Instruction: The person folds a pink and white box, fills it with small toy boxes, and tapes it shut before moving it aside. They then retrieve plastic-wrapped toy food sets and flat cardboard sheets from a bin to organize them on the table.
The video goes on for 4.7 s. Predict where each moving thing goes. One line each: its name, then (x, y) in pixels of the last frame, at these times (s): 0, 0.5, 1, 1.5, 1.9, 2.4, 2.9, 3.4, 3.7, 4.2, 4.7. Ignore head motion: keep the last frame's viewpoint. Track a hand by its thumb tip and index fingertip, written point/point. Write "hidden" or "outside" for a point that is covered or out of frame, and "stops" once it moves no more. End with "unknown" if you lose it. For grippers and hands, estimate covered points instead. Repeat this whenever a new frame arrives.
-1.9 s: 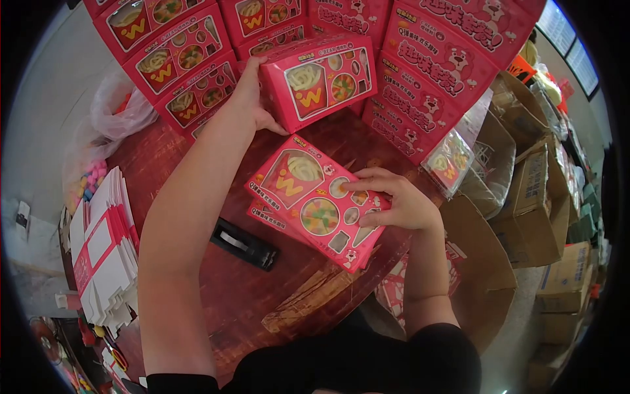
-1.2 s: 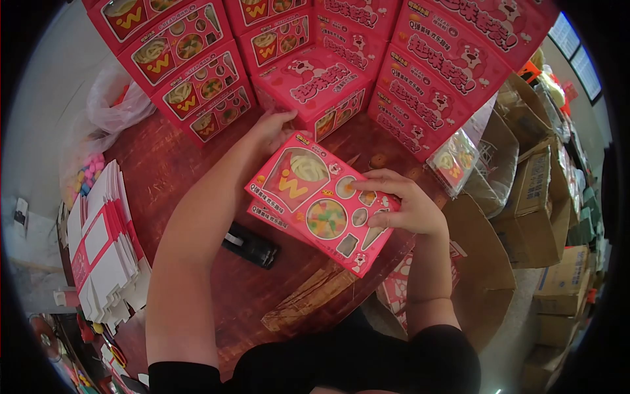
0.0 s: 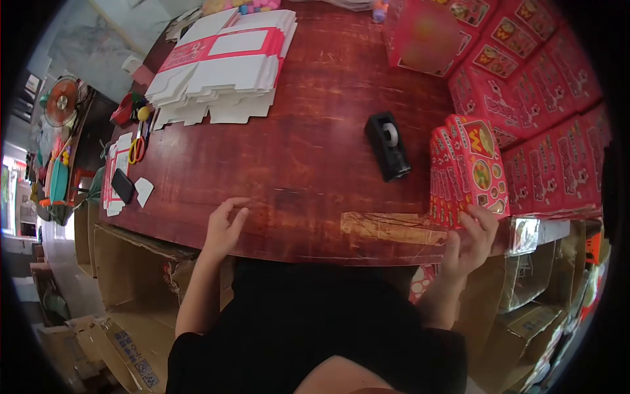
stack of plastic-wrapped toy food sets: hidden (172, 249) (172, 249) (172, 249) (172, 249) (172, 249) (170, 244) (171, 244) (172, 249) (140, 272) (95, 245)
left hand: (246, 209)/(247, 201) (237, 221)/(238, 214) (141, 257)/(141, 250) (180, 285)/(183, 284) (172, 258)/(186, 258) (165, 252)/(173, 241) (165, 252)/(172, 245) (166, 251)/(174, 245) (169, 255)/(174, 249) (144, 275)/(149, 266) (92, 254)/(99, 230)
right hand: (447, 227)/(462, 213) (242, 106)/(244, 85) (199, 147)/(185, 135) (184, 249)/(161, 242) (189, 251)/(165, 253) (194, 251)/(182, 245) (189, 249)/(181, 248) (187, 249)/(180, 248) (184, 247)/(176, 247) (179, 246)/(167, 244) (152, 225)/(143, 194)

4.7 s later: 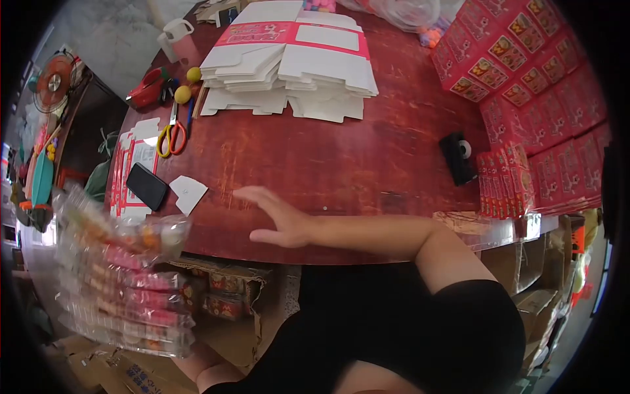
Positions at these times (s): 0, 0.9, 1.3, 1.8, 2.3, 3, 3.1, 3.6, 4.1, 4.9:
stack of plastic-wrapped toy food sets: (123, 276) (413, 97) (410, 99) (432, 171) (432, 171) (432, 171) (432, 171) (432, 171) (432, 171) hidden
loose flat red and white carton: hidden hidden hidden hidden (448, 277) (448, 277) (448, 277) (439, 295) (462, 283) (433, 293)
single plastic-wrapped toy food set: hidden (418, 106) (413, 116) (412, 128) (412, 128) hidden hidden hidden hidden hidden
left hand: (122, 290)/(129, 251) (429, 108)/(430, 109) (423, 122)/(420, 142) (418, 175)/(418, 172) (464, 234)/(465, 234) (484, 256)/(494, 254) (483, 256)/(492, 254) unknown
right hand: (256, 240)/(238, 196) (420, 65)/(414, 60) (420, 118)/(412, 78) (502, 195)/(506, 182) (492, 313)/(490, 313) (457, 287)/(468, 282) (456, 287)/(462, 283) (444, 306)/(445, 302) (465, 294)/(468, 289) (417, 270)/(414, 271)

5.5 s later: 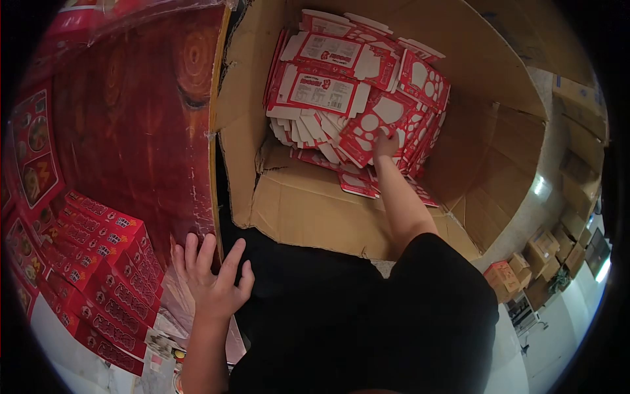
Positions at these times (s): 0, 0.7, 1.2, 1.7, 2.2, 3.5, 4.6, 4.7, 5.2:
bunch of flat red and white cartons: (317, 113) (317, 113) (311, 116) (303, 112) (315, 121) (325, 133) (339, 136) (341, 139) (356, 150)
loose flat red and white carton: (374, 126) (389, 123) (389, 123) hidden hidden hidden hidden hidden hidden
left hand: (239, 262)/(240, 245) (238, 261)/(239, 243) (238, 261)/(240, 244) (238, 262)/(240, 245) (237, 263)/(239, 248) (235, 264)/(239, 250) (236, 264)/(238, 251) (235, 264)/(237, 251) (237, 262)/(237, 257)
right hand: (380, 128)/(387, 127) (337, 144)/(339, 134) (338, 106)/(338, 97) (339, 104)/(322, 84) (330, 114)/(312, 91) (333, 132)/(308, 113) (323, 105)/(308, 92) (321, 104)/(307, 93) (338, 112)/(326, 106)

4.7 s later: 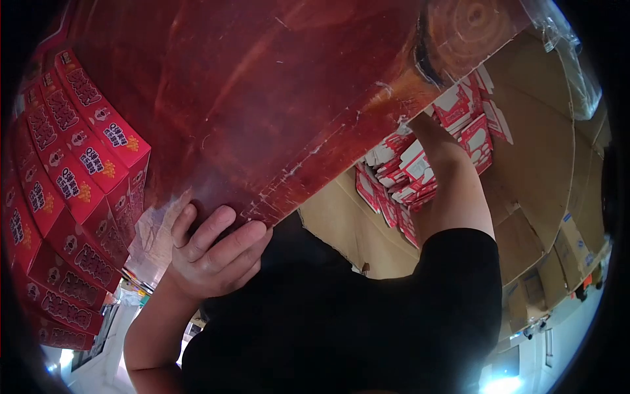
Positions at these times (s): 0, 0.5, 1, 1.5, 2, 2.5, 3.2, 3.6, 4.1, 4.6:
bunch of flat red and white cartons: (396, 153) (402, 172) (398, 158) (399, 144) (401, 153) (393, 148) (469, 180) (530, 215) (514, 181) (438, 88)
left hand: (251, 246)/(263, 235) (253, 244)/(260, 242) (252, 244)/(263, 233) (255, 245)/(267, 235) (254, 246)/(267, 239) (250, 250)/(261, 242) (253, 267)/(260, 263) unknown
right hand: (386, 101)/(380, 81) (395, 118)/(388, 105) (404, 136)/(398, 127) (425, 131)/(416, 120) (411, 148)/(395, 133) (403, 135)/(395, 132) (482, 229)/(500, 218) (514, 251)/(523, 249) (497, 219)/(507, 218) (449, 130)/(475, 113)

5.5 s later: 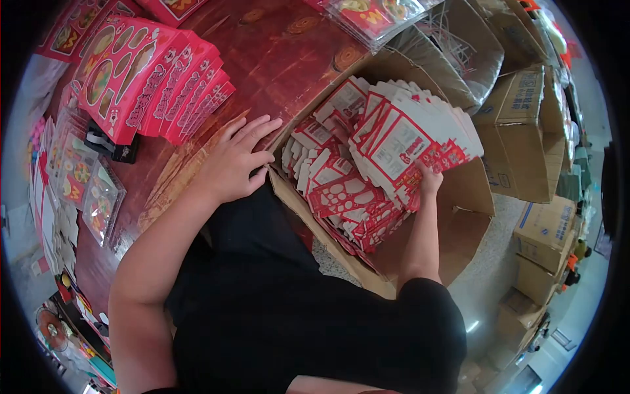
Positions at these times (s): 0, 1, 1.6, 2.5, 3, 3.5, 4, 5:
bunch of flat red and white cartons: (411, 138) (454, 216) (290, 347) (102, 317) (115, 301) (115, 295) (97, 293) (63, 333)
single red and white toy carton: hidden hidden hidden (99, 284) (118, 282) (118, 277) (102, 274) (102, 319)
single plastic-wrapped toy food set: (102, 202) (102, 202) (102, 202) (102, 202) (102, 202) (92, 208) (65, 196) (40, 251)
left hand: (262, 169)/(266, 163) (266, 175)/(274, 161) outside/(163, 312) (172, 329)/(174, 308) (164, 373)/(168, 366) (92, 254)/(88, 241) (80, 255)/(72, 246) (86, 311)/(99, 308)
right hand: (417, 162)/(422, 157) (455, 266)/(455, 243) (435, 291)/(431, 238) (78, 276)/(81, 259) (95, 277)/(89, 241) (98, 202)/(95, 179) (67, 180)/(59, 166) (96, 310)/(94, 295)

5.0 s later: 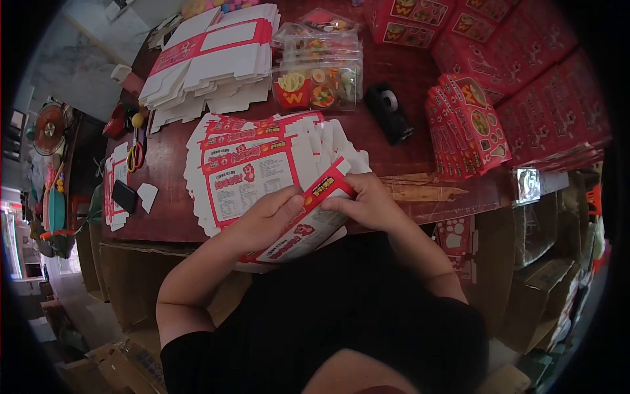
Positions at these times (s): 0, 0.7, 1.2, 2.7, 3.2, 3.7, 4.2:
single red and white toy carton: (300, 219) (273, 180) (287, 183) (307, 186) (311, 197) stops
single plastic-wrapped toy food set: (315, 89) (312, 88) (328, 96) (310, 114) hidden hidden hidden
left hand: (303, 196)/(303, 205) (264, 185)/(261, 173) (275, 185)/(274, 171) (285, 188)/(284, 171) (284, 154)/(284, 141) (288, 153)/(285, 146) (287, 139)/(288, 138)
right hand: (323, 208)/(324, 193) (337, 73)/(345, 60) (378, 96)/(385, 90) (340, 106)/(330, 93) (324, 135)/(321, 129) (326, 143)/(323, 138) (326, 128)/(322, 131)

